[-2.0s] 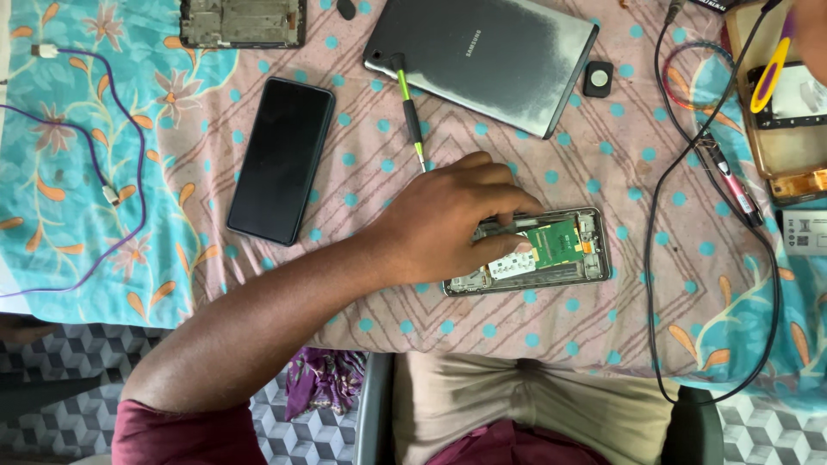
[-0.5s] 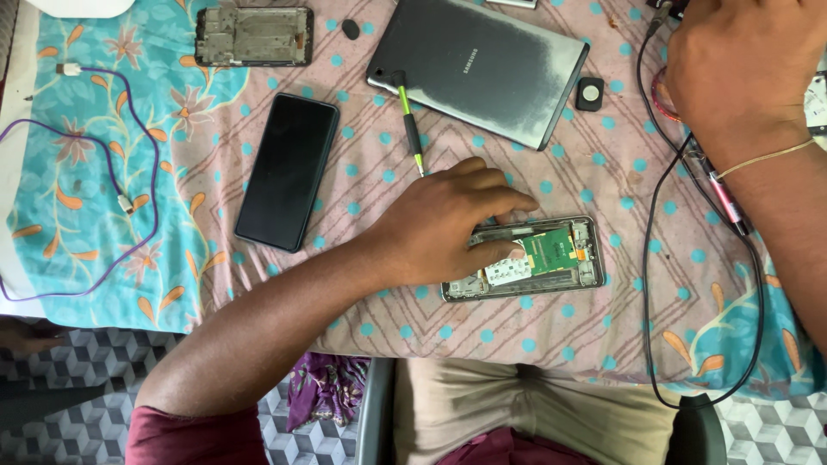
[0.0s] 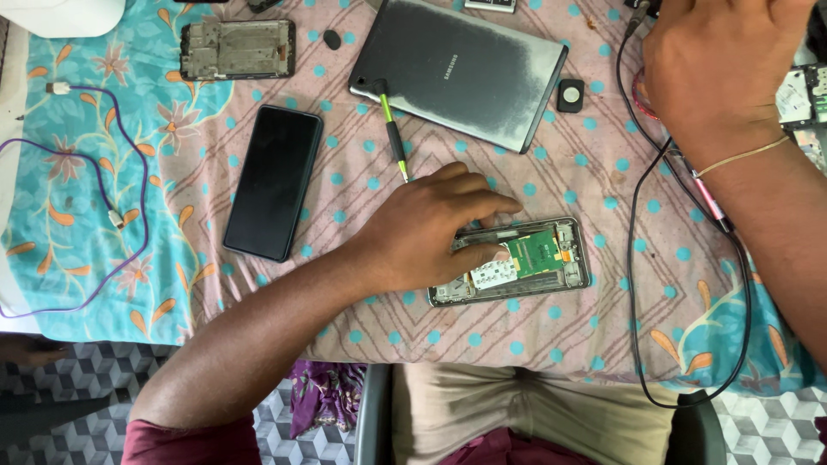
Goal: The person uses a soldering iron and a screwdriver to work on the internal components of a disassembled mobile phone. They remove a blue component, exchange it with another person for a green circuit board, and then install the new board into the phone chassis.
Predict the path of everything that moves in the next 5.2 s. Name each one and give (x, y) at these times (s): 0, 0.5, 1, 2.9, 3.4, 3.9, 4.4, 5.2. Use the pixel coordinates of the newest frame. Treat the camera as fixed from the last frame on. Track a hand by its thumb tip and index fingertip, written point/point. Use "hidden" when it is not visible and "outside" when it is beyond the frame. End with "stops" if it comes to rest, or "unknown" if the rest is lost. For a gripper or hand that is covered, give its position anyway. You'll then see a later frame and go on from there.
right hand: (691, 35)/(697, 32) (689, 43)/(691, 45) (702, 52)/(722, 25) (697, 33)/(693, 16) (704, 42)/(694, 25) (707, 35)/(706, 30) (704, 44)/(700, 38) (760, 33)/(749, 11)

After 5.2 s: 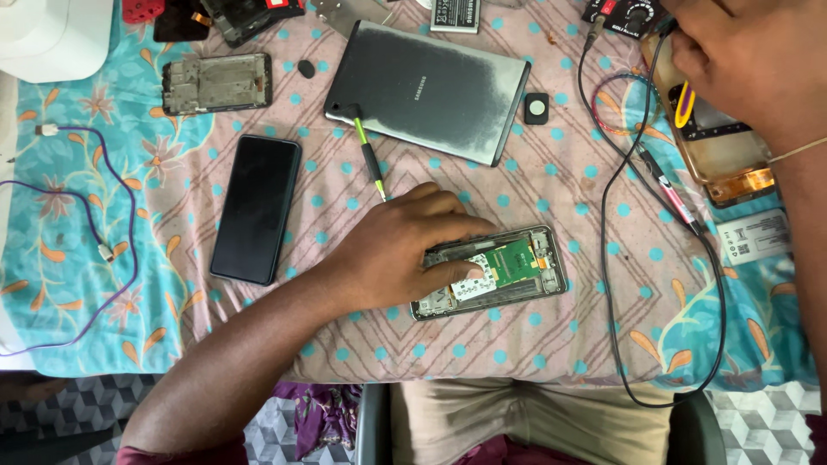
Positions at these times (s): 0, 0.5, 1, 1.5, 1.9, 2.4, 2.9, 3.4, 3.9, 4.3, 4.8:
black corded soldering iron: (669, 25) (659, 28) (574, 227) (546, 249) (541, 259) (538, 262) (545, 227) (538, 226) stops
left hand: (469, 275)/(488, 228) (471, 273)/(491, 238) (465, 281)/(489, 249) (462, 283)/(489, 252) (466, 284)/(491, 254) (459, 284)/(484, 254) (470, 281)/(490, 256) stops
right hand: (706, 37)/(691, 17) (685, 45)/(685, 32) (591, 216)/(595, 182) (577, 261)/(561, 221) (540, 280)/(550, 237) (533, 291)/(541, 234) (546, 261)/(561, 178) (533, 261)/(550, 179) (534, 258)/(544, 180) (535, 261)/(547, 181) (533, 253)/(554, 178)

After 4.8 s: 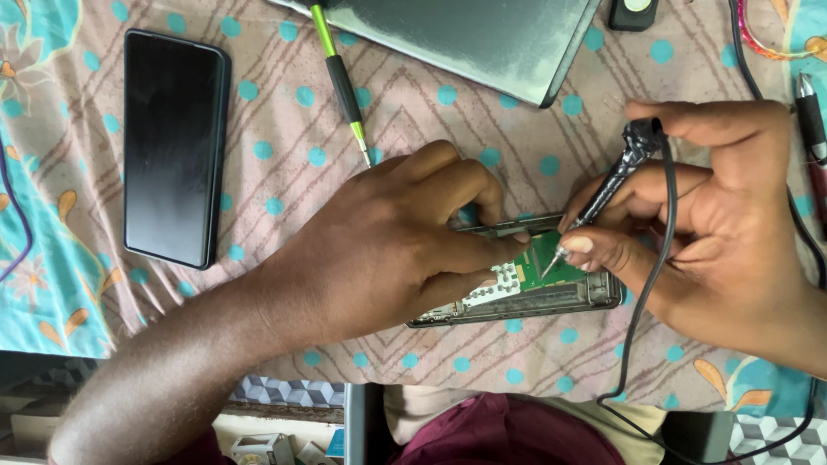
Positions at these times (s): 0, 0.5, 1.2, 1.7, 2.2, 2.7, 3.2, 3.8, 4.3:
right hand: (586, 239)/(660, 126) (585, 245)/(639, 127) (587, 238)/(654, 134) (588, 234)/(665, 132) (583, 235)/(647, 124) (590, 231)/(654, 129) (589, 225)/(657, 127) (594, 238)/(646, 139) (589, 226)/(653, 128)

